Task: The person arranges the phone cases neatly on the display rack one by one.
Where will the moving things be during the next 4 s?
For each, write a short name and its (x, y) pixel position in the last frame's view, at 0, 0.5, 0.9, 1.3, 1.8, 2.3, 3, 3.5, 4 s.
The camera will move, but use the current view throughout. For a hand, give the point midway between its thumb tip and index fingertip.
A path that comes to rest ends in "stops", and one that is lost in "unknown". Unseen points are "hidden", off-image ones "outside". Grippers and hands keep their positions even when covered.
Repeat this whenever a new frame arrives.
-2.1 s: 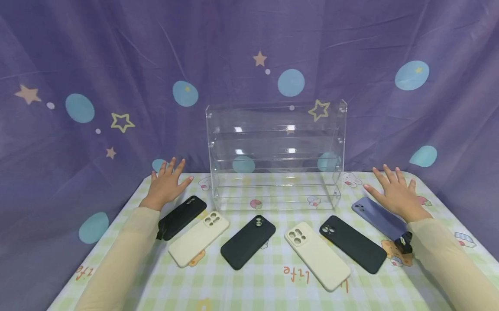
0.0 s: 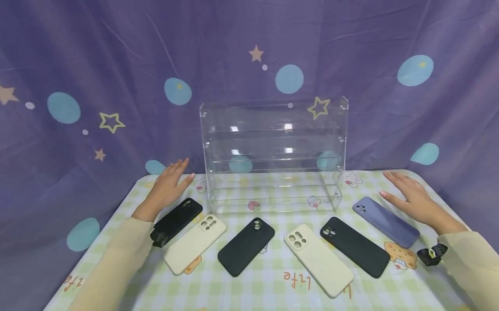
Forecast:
lavender phone case: (386, 221) (386, 221) (386, 221) (386, 221) (384, 222) (382, 220) (390, 210) (386, 165) (365, 111)
left hand: (185, 167) (202, 176) (205, 181) stops
right hand: (377, 183) (368, 199) (365, 203) (365, 205) (364, 208) (362, 207) (374, 188) (379, 141) (371, 89)

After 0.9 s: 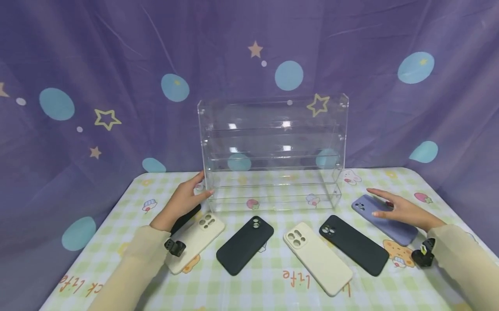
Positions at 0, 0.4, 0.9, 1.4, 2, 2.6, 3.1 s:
lavender phone case: (383, 220) (383, 220) (383, 220) (382, 218) (390, 209) (387, 163) (367, 108)
right hand: (365, 201) (364, 203) (364, 207) (361, 205) (374, 186) (379, 139) (372, 86)

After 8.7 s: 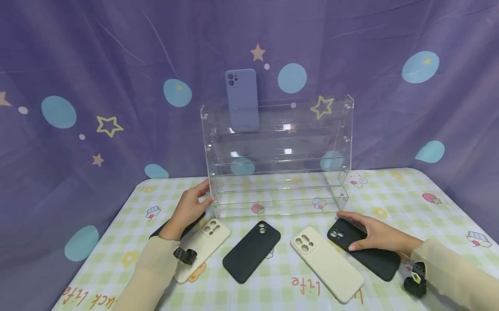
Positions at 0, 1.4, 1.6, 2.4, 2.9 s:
black phone case: (363, 250) (369, 249) (371, 244) (352, 166) (327, 106)
right hand: (337, 228) (343, 215) (344, 210) (339, 134) (326, 74)

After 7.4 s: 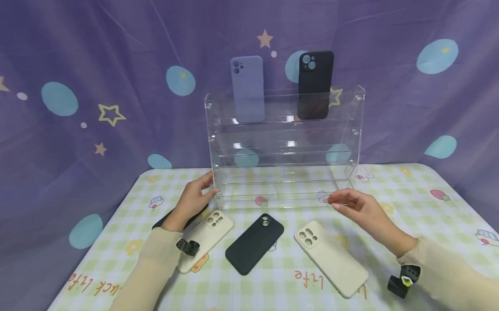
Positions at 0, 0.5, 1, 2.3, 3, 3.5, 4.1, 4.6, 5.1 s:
cream phone case: (331, 258) (331, 258) (331, 258) (331, 263) (330, 263) (330, 261) (336, 254) (334, 190) (332, 124)
right hand: (326, 200) (316, 226) (310, 232) (309, 236) (306, 245) (305, 238) (316, 218) (328, 159) (339, 99)

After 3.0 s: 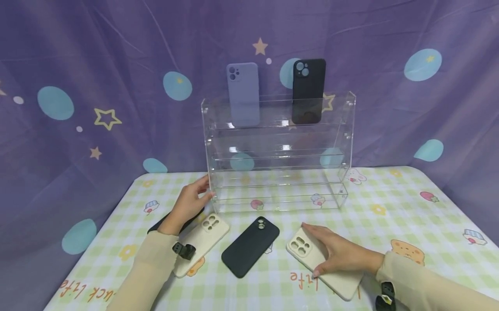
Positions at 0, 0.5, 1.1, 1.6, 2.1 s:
cream phone case: (324, 263) (325, 262) (330, 254) (327, 192) (325, 128)
right hand: (301, 246) (300, 240) (310, 220) (321, 162) (331, 104)

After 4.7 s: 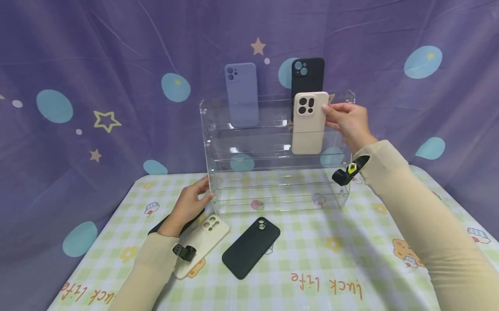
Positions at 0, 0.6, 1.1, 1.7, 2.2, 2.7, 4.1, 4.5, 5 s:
left hand: (208, 184) (208, 183) (208, 184) (201, 179) (205, 189) (236, 211) (256, 230) (256, 231) (259, 226)
right hand: (317, 107) (320, 110) (336, 121) (353, 150) (342, 173) (339, 180) (337, 187) stops

